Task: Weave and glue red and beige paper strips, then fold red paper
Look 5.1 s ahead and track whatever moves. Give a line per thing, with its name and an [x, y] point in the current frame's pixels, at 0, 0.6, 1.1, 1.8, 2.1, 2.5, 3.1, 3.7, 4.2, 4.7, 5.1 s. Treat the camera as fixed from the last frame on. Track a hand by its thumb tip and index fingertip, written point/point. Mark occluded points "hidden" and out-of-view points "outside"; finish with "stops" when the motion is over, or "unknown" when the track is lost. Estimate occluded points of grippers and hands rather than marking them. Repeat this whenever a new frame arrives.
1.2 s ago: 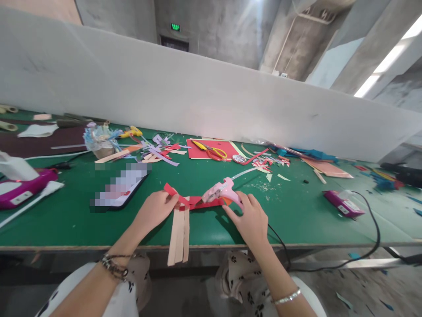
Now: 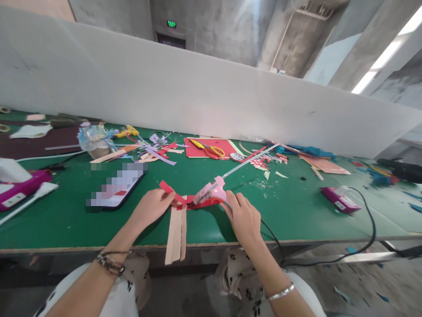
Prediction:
pink hot glue gun: [216, 190] [225, 189] [233, 189] [246, 190] [252, 188] [272, 186] [261, 185] [262, 190] stops
left hand: [176, 192]/[176, 204] [177, 193]/[176, 203] [178, 193]/[177, 203] [178, 193]/[175, 203] [178, 192]/[176, 202] [179, 193]/[176, 203] [183, 198]/[176, 211] [181, 212]/[183, 213] [180, 219]/[188, 215] [178, 222]/[188, 214] [177, 223]/[186, 213]
right hand: [223, 202]/[227, 195] [233, 200]/[236, 193] [242, 200]/[245, 194] [254, 203]/[257, 196] [260, 202]/[264, 195] [271, 197]/[279, 196] [247, 186]/[249, 181] [210, 190]/[206, 185] [219, 200]/[214, 198] stops

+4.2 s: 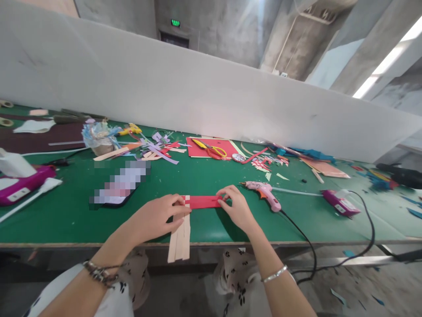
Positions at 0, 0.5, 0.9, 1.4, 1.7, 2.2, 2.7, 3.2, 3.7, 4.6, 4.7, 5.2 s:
left hand: [184, 217]/[191, 214] [181, 220]/[191, 213] [181, 221]/[189, 211] [181, 220]/[190, 211] [181, 220]/[189, 211] [182, 220]/[188, 210] [181, 220]/[188, 209] [181, 220]/[187, 209] [188, 222]/[192, 210] [188, 218]/[190, 204] [188, 217]/[189, 205] [146, 172]/[149, 161]
right hand: [221, 200]/[217, 197] [223, 200]/[217, 197] [222, 201]/[216, 197] [224, 201]/[213, 196] [226, 198]/[218, 193] [203, 213]/[192, 209] [213, 212]/[198, 208] [218, 210]/[202, 208] [211, 211]/[197, 205] [217, 204]/[210, 204] [218, 202]/[215, 206] [213, 202]/[215, 208]

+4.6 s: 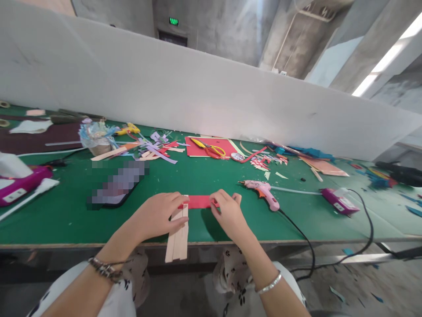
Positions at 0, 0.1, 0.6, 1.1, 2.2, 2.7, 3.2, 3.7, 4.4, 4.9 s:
woven red and beige paper strips: [186, 211] [186, 211] [186, 211] [186, 211] [190, 199] [195, 200] [198, 203] [198, 203] [196, 203] [192, 202]
left hand: [186, 217]/[188, 204] [186, 217]/[187, 205] [144, 172]/[146, 161] [162, 187]/[165, 183] [189, 192]/[186, 191] [192, 192]/[189, 191] [197, 200]/[194, 198] [198, 201]/[195, 204] [195, 201]/[193, 204] [191, 201]/[190, 203]
right hand: [215, 203]/[209, 204] [216, 202]/[213, 205] [211, 202]/[213, 207] [215, 201]/[213, 206] [229, 187]/[235, 180] [216, 189]/[213, 195] [216, 191]/[215, 191] [217, 190]/[215, 190] [222, 188]/[224, 193] [227, 186]/[227, 187]

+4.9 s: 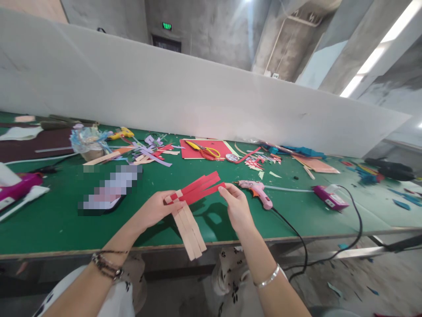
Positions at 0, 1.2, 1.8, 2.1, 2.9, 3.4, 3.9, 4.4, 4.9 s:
woven red and beige paper strips: [186, 204] [185, 200] [178, 195] [178, 195] [188, 198] [189, 198] [188, 198] [189, 196] [186, 194]
left hand: [185, 203]/[184, 205] [184, 196]/[183, 198] [182, 192]/[179, 197] [183, 194]/[182, 195] [192, 196]/[192, 196] [194, 196]/[192, 198] [193, 195]/[193, 194] [188, 192]/[189, 191] [185, 191]/[186, 190]
right hand: [219, 187]/[220, 188] [225, 185]/[224, 187] [222, 187]/[221, 189] [220, 187]/[218, 188] [195, 195]/[195, 199] [199, 193]/[202, 203] [206, 189]/[207, 197] [219, 185]/[219, 192] [221, 185]/[222, 187]

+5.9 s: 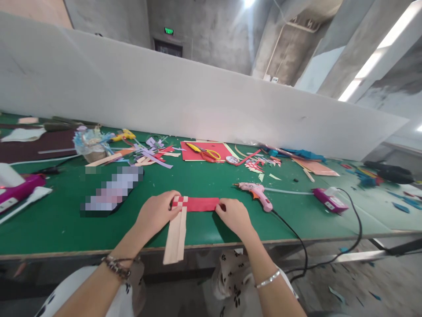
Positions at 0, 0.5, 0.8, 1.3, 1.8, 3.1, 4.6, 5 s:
pink hot glue gun: [256, 191] [256, 191] [256, 191] [256, 191] [256, 191] [257, 190] [220, 186] [221, 185]
left hand: [180, 205]/[180, 200] [187, 207]/[190, 205] [188, 207]/[189, 206] [191, 207]/[185, 210] [190, 204]/[186, 209] [176, 196]/[177, 198] [120, 165]/[129, 160] [186, 204]/[184, 193]
right hand: [221, 206]/[220, 214] [218, 208]/[220, 214] [220, 206]/[223, 212] [219, 199]/[218, 205] [204, 212]/[197, 205] [261, 200]/[265, 200] [219, 198]/[226, 193] [220, 197]/[226, 194]

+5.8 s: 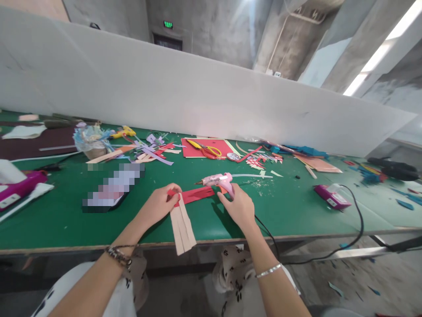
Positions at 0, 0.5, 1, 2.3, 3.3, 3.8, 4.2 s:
pink hot glue gun: [223, 181] [207, 185] [205, 185] [226, 181] [244, 179] [257, 186] [257, 186]
left hand: [179, 194]/[181, 196] [177, 193]/[178, 184] [178, 194]/[179, 186] [178, 194]/[180, 186] [178, 194]/[180, 186] [179, 196]/[180, 185] [177, 203]/[179, 192]
right hand: [221, 193]/[227, 192] [208, 197]/[215, 191] [210, 197]/[213, 187] [232, 191]/[233, 184] [246, 188]/[250, 183] [216, 190]/[221, 177] [179, 188]/[180, 187]

